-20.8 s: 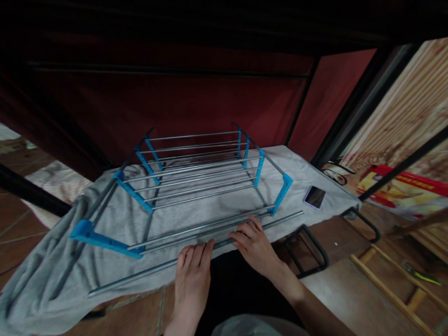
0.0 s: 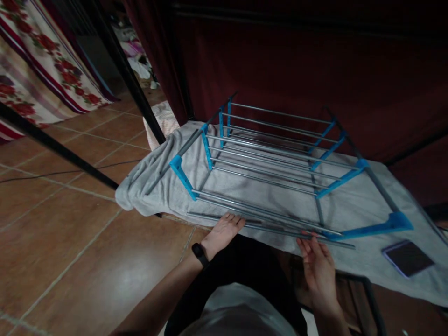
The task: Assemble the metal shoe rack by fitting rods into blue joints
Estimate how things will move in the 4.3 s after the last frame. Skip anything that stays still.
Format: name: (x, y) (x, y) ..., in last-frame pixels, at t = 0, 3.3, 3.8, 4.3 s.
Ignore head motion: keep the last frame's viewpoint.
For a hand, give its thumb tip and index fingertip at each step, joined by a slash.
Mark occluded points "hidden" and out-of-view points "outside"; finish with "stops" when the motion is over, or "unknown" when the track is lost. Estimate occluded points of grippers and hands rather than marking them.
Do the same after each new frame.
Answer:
long silver metal rod: (265, 229) (257, 201) (258, 201) (268, 207)
left hand: (235, 227)/(246, 224) (228, 196)/(232, 193) (226, 198)/(232, 194) (224, 198)/(232, 194)

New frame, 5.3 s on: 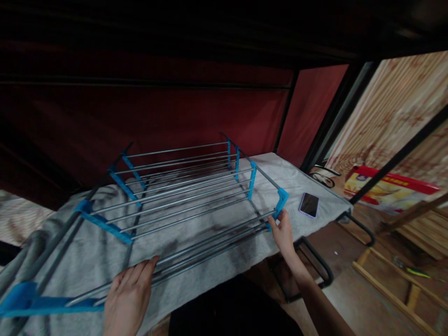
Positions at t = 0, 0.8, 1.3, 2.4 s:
long silver metal rod: (196, 247) (196, 247) (199, 246) (213, 242)
left hand: (145, 279)/(158, 259) (145, 279)/(158, 259) (134, 291)/(134, 275) (59, 318)/(60, 303)
right hand: (271, 218)/(276, 211) (271, 218)/(274, 214) (270, 219)/(276, 216) (272, 221)/(280, 219)

